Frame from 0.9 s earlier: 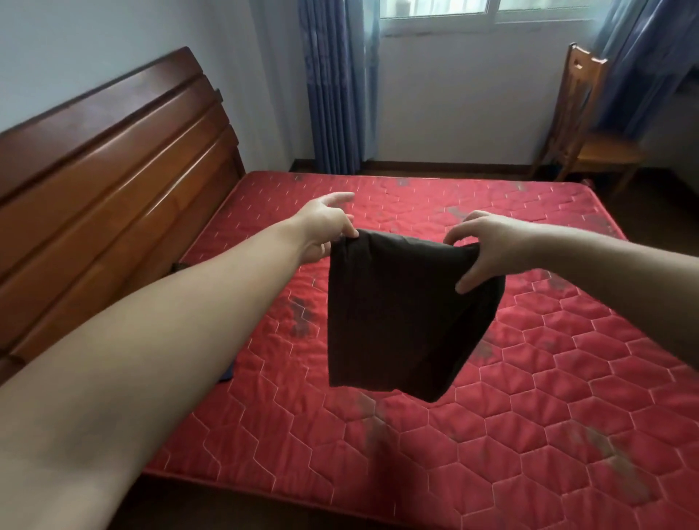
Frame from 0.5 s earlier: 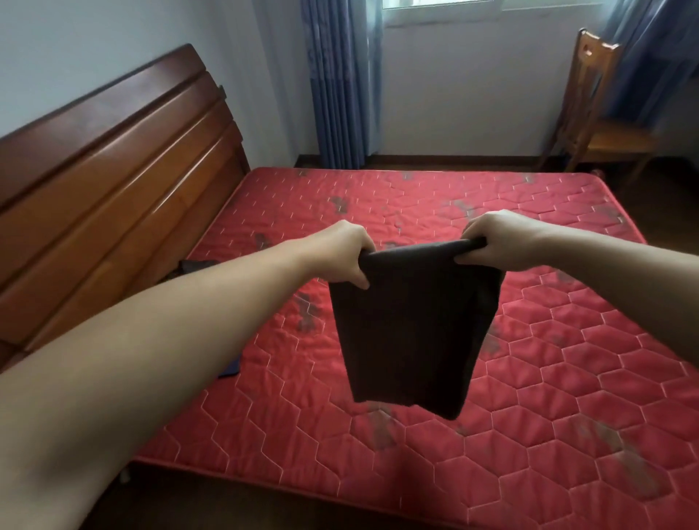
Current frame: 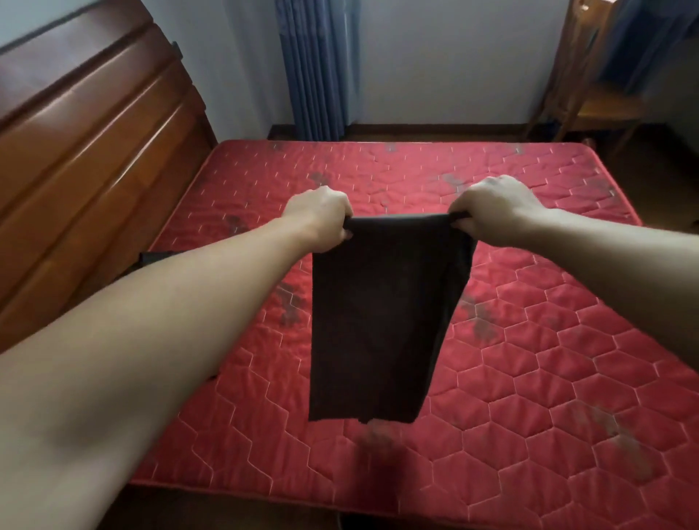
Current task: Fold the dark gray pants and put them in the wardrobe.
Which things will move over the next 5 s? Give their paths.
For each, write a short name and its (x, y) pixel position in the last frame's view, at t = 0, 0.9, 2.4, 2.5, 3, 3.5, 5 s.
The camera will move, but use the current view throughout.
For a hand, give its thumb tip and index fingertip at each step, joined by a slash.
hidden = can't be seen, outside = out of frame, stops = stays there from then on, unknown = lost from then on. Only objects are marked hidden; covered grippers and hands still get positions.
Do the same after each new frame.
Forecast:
dark gray pants: (382, 315) (390, 393) (389, 365) (391, 367) (392, 373) (388, 373) outside
left hand: (349, 231)/(351, 223) (355, 451)/(354, 447) (386, 377)/(382, 357) (386, 382)/(383, 363) (374, 393)/(360, 370) (393, 428)/(400, 395) unknown
right hand: (460, 218)/(457, 222) (449, 469)/(444, 465) (390, 339)/(394, 325) (384, 365)/(384, 351) (414, 390)/(429, 371) (407, 391)/(410, 398) unknown

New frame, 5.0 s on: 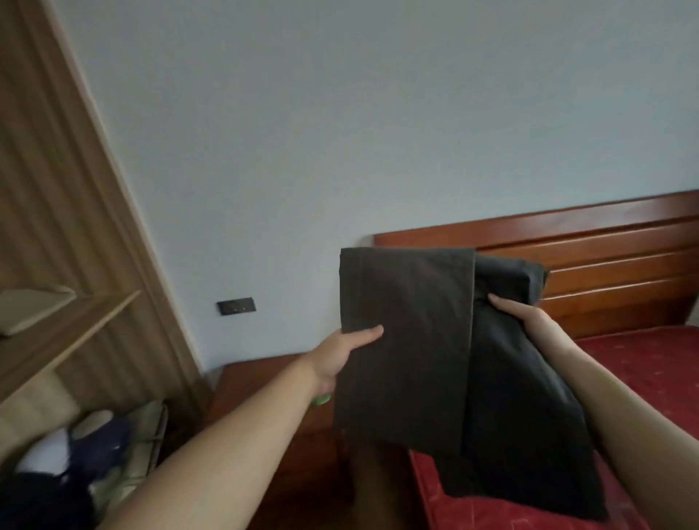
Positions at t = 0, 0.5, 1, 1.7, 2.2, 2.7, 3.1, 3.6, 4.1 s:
dark gray pants: (459, 372) (247, 367) (162, 344) (34, 353) outside outside outside outside outside
left hand: (383, 333)/(394, 340) (201, 354)/(201, 348) (115, 343)/(110, 339) outside outside/(5, 405) outside outside outside outside
right hand: (481, 297)/(477, 306) (264, 330)/(266, 348) (175, 319)/(178, 321) (40, 324)/(34, 322) outside outside outside outside outside

